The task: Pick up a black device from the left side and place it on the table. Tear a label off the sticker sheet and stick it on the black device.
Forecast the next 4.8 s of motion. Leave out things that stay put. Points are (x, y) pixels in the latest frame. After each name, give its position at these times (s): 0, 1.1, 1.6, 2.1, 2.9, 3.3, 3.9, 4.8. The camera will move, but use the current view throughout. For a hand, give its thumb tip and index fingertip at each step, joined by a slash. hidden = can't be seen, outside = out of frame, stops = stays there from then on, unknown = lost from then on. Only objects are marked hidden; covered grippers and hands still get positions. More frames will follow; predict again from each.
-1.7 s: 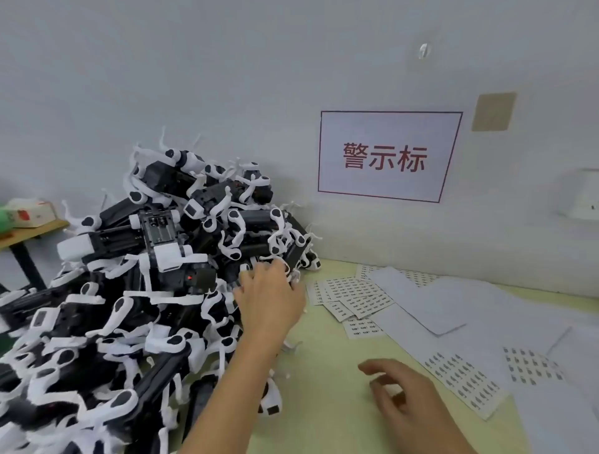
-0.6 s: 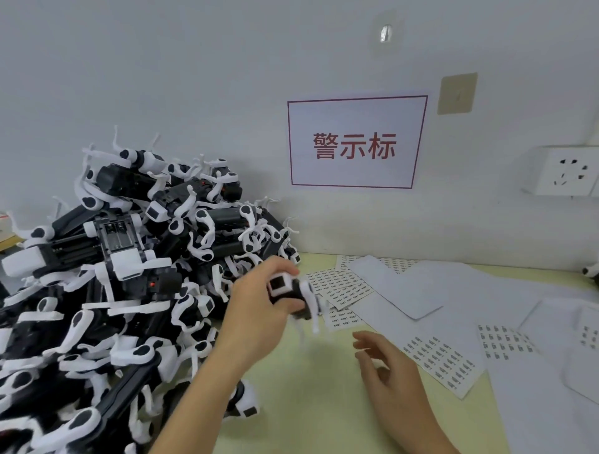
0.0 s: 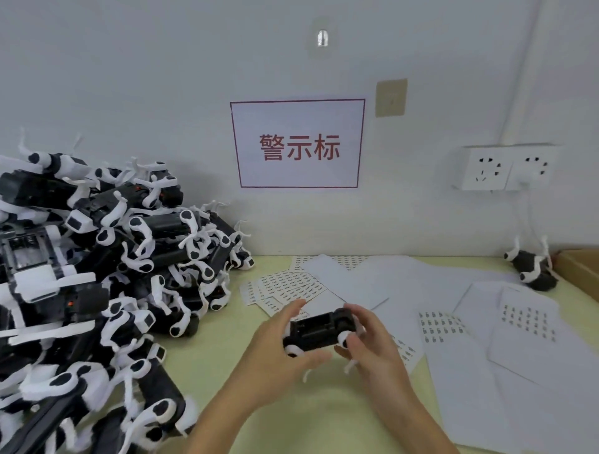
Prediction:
black robot dog toy with white legs: (319, 331) (298, 319) stops
white sticker sheet: (459, 370) (459, 370) (409, 354) (392, 364) (400, 370) (397, 373) (394, 367) (404, 373)
left hand: (328, 350)/(312, 300) (387, 352)/(402, 343) (386, 338)/(375, 317) (372, 335)/(378, 334) (379, 335)/(382, 330) (376, 337)/(376, 342) (373, 337)/(378, 335) (377, 338)/(380, 339)
right hand: (336, 336)/(342, 310) (436, 341)/(467, 312) (398, 329)/(423, 289) (387, 335)/(379, 333) (385, 334)/(387, 349) (379, 337)/(393, 357) (385, 337)/(376, 339) (389, 339)/(385, 349)

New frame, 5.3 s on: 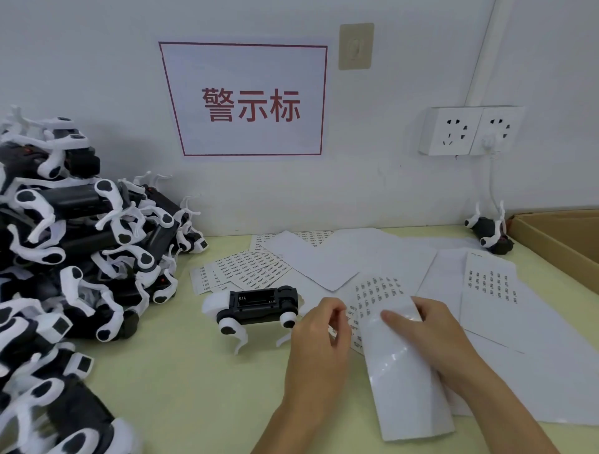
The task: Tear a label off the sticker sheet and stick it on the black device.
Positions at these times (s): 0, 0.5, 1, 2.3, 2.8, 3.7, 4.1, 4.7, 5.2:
black robot dog toy with white legs: (258, 305) (258, 305) (258, 305) (258, 305) (258, 305) (260, 300) (262, 291) (296, 312) (297, 313)
white sticker sheet: (395, 354) (388, 306) stops
small white label: (343, 315) (344, 309) (358, 313) (348, 308) (348, 307) (354, 303) (362, 299) (352, 297) (309, 304)
left hand: (341, 312)/(350, 317) (347, 308)/(349, 313) (356, 312)/(350, 317) (344, 308)/(349, 315) (341, 307)/(349, 314) (266, 310)/(268, 279) (279, 281)/(250, 271) (313, 303)/(294, 267) (305, 311)/(304, 268)
right hand: (383, 314)/(379, 315) (394, 293)/(384, 299) (364, 304)/(359, 324) (351, 308)/(347, 316) (347, 310)/(347, 318) (358, 307)/(354, 314) (367, 303)/(361, 308) (357, 300)/(351, 302) (314, 301)/(312, 308)

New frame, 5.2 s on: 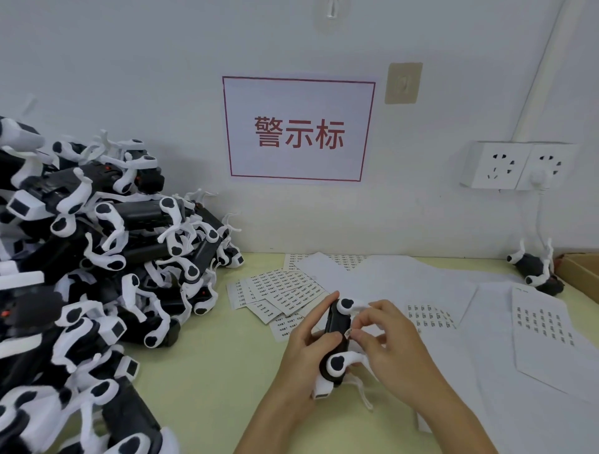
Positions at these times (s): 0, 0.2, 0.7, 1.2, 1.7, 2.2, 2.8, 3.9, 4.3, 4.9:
small white label: (348, 332) (350, 331) (357, 325) (359, 325) (357, 331) stops
left hand: (345, 340)/(344, 296) (346, 342)/(350, 299) (344, 338)/(342, 294) (349, 338)/(349, 301) (346, 346)/(353, 306) stops
right hand: (353, 330)/(351, 337) (356, 327)/(354, 335) (361, 321)/(357, 327) (365, 322)/(363, 328) (362, 327)/(362, 334) stops

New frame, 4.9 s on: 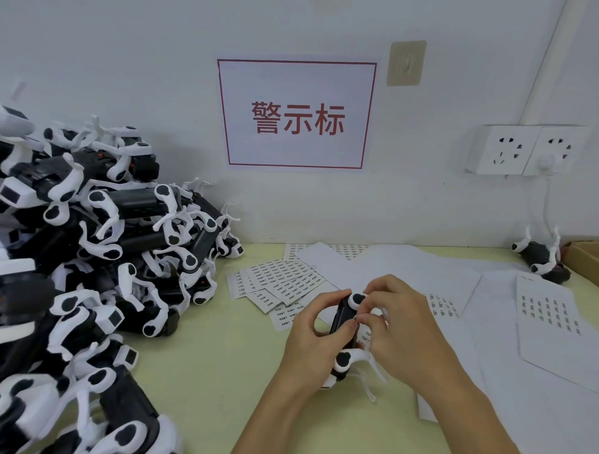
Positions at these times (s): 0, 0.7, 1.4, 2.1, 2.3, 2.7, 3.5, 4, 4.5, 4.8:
black robot dog toy with white legs: (344, 333) (346, 333) (345, 334) (334, 328) (334, 327) (333, 326) (340, 330) (337, 329) (331, 326) (329, 328)
small white label: (356, 318) (355, 317) (354, 316) (339, 311) (338, 312) (339, 309) hidden hidden (336, 308) (339, 309)
left hand: (351, 319)/(353, 294) (349, 322)/(352, 294) (351, 323)/(353, 294) (340, 317)/(340, 288) (335, 320)/(339, 289) (334, 321)/(337, 287) (351, 315)/(347, 283) (340, 319)/(345, 286) (331, 315)/(336, 285) (328, 317)/(334, 287)
right hand: (362, 312)/(358, 324) (359, 312)/(357, 315) (357, 310)/(361, 312) (375, 331)/(342, 307) (372, 337)/(334, 313) (364, 320)/(348, 308) (350, 309)/(350, 295) (345, 317)/(348, 296) (365, 325)/(347, 298) (360, 333)/(327, 305)

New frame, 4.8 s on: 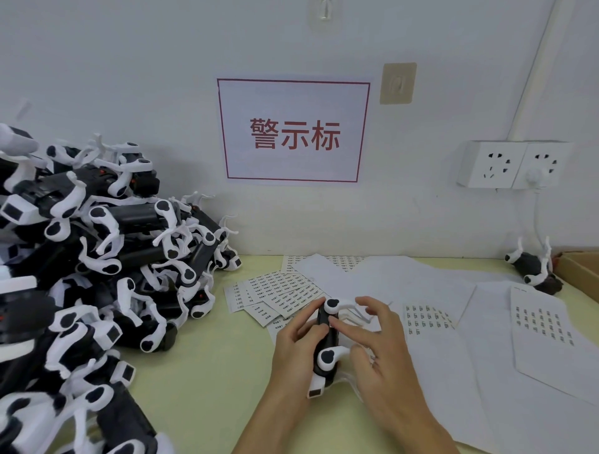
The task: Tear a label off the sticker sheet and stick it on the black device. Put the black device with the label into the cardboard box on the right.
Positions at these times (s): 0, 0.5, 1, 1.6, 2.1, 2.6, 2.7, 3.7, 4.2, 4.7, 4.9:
black robot dog toy with white legs: (327, 341) (333, 342) (341, 343) (356, 310) (324, 306) (355, 320) (363, 317) outside outside hidden hidden
small white label: (336, 322) (341, 325) (351, 327) (373, 303) (335, 303) (362, 322) (369, 320) outside outside hidden hidden
left hand: (325, 330)/(331, 300) (325, 333)/(339, 301) (335, 332)/(342, 296) (347, 315)/(322, 289) (291, 302)/(301, 297) (301, 299)/(324, 301) (282, 299)/(315, 299) outside outside unknown
right hand: (357, 347)/(325, 319) (357, 321)/(358, 294) (371, 309)/(358, 303) (401, 306)/(396, 298) (377, 307)/(373, 312) (365, 323)/(351, 324) (376, 320)/(357, 325) outside outside unknown

